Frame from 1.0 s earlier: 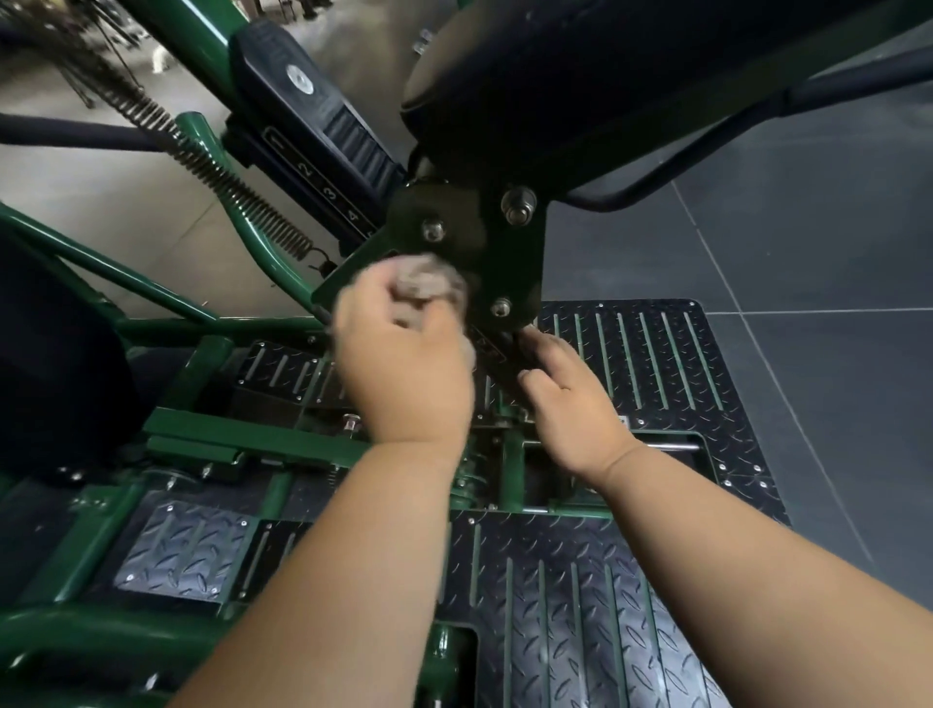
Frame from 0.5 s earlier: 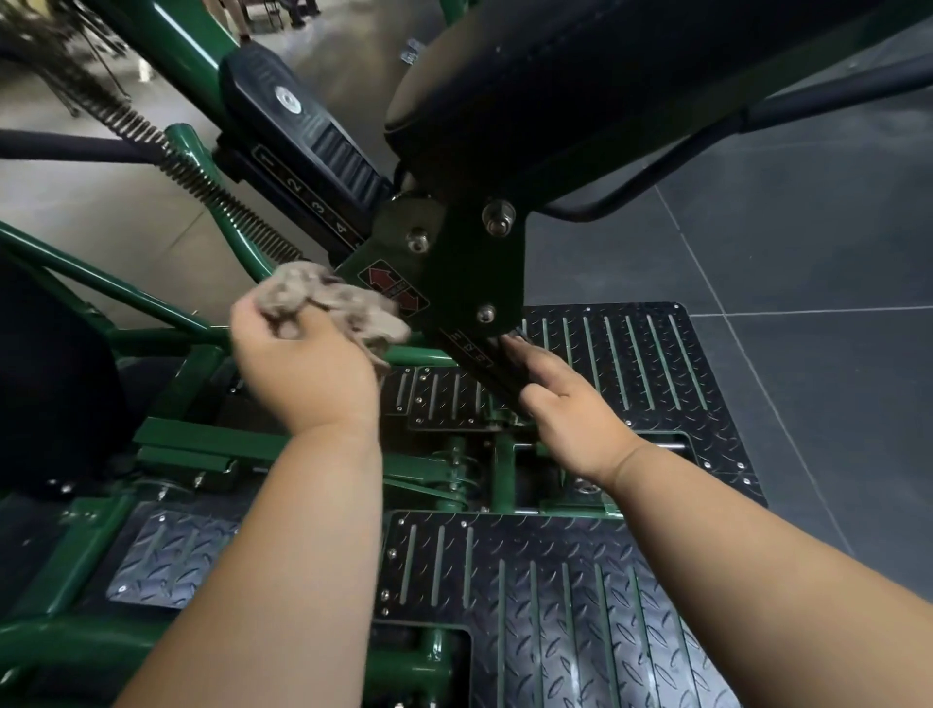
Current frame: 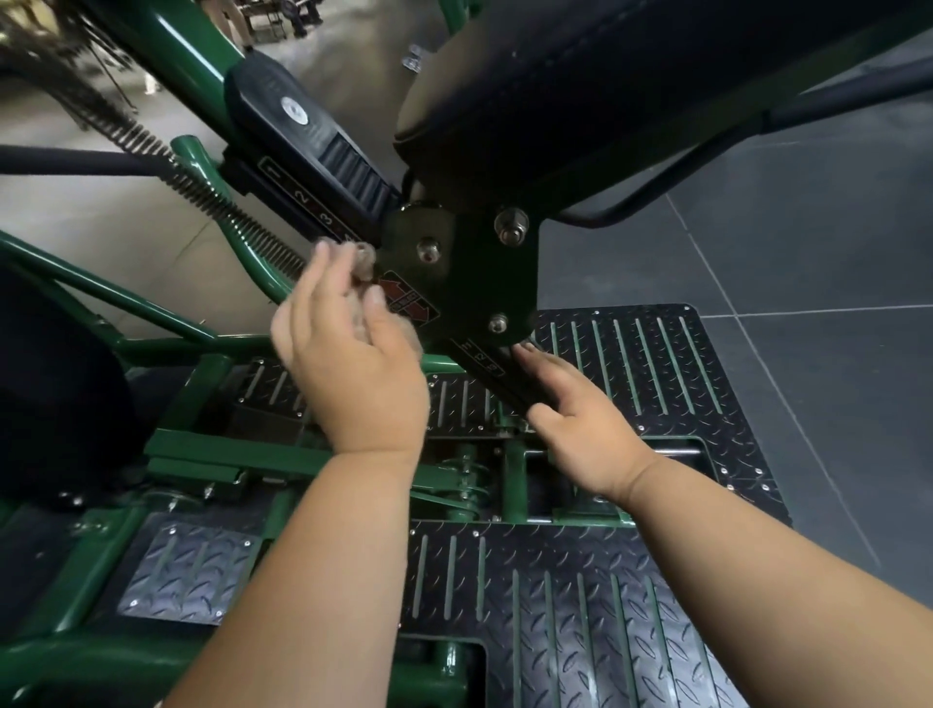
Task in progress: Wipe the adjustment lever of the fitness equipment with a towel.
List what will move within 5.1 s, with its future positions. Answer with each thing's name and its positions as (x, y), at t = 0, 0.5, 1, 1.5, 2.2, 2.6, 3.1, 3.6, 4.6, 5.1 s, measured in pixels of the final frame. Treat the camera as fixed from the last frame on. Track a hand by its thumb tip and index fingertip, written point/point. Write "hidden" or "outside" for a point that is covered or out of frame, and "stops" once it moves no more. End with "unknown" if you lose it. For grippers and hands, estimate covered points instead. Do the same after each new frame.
beige striped towel: (364, 285) (482, 407) (410, 413) (321, 272) (314, 77) (266, 88) (201, 102) (174, 111) (245, 23) (223, 95)
left hand: (362, 296)/(338, 247) (457, 380)/(478, 356) (377, 390)/(372, 376) (278, 242)/(273, 242) (340, 145)/(336, 151) (355, 190)/(352, 197) (350, 168)/(348, 179) (353, 178)/(368, 172) (285, 129)/(290, 117) (357, 195)/(363, 187)
right hand: (531, 407)/(514, 341) (539, 413)/(522, 350) (541, 422)/(527, 376) (505, 385)/(490, 327) (497, 350)/(468, 275) (507, 360)/(478, 277) (507, 373)/(488, 286) (502, 378)/(474, 297) (491, 371)/(467, 317) (497, 366)/(468, 307)

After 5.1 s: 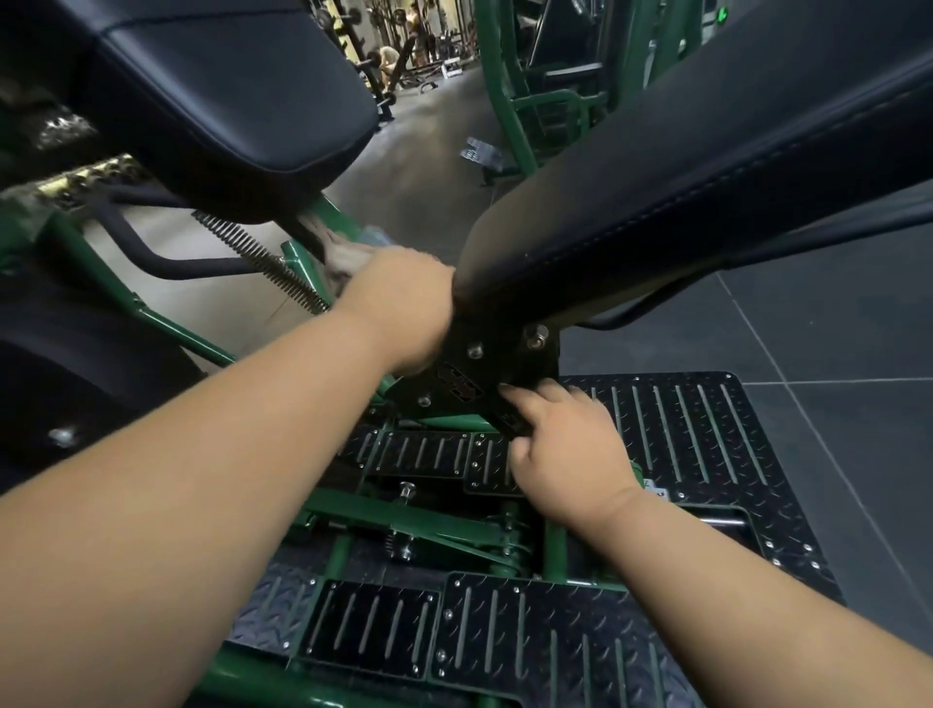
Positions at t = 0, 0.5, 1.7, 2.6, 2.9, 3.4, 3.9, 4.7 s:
beige striped towel: (344, 257) (457, 392) (630, 425) (473, 636) outside hidden outside outside
left hand: (425, 312)/(429, 307) (436, 321)/(458, 295) (539, 389)/(550, 410) (453, 646)/(444, 637) outside unknown
right hand: (526, 438)/(505, 388) (552, 474)/(532, 409) (664, 433)/(661, 395) (520, 609)/(523, 593) outside unknown

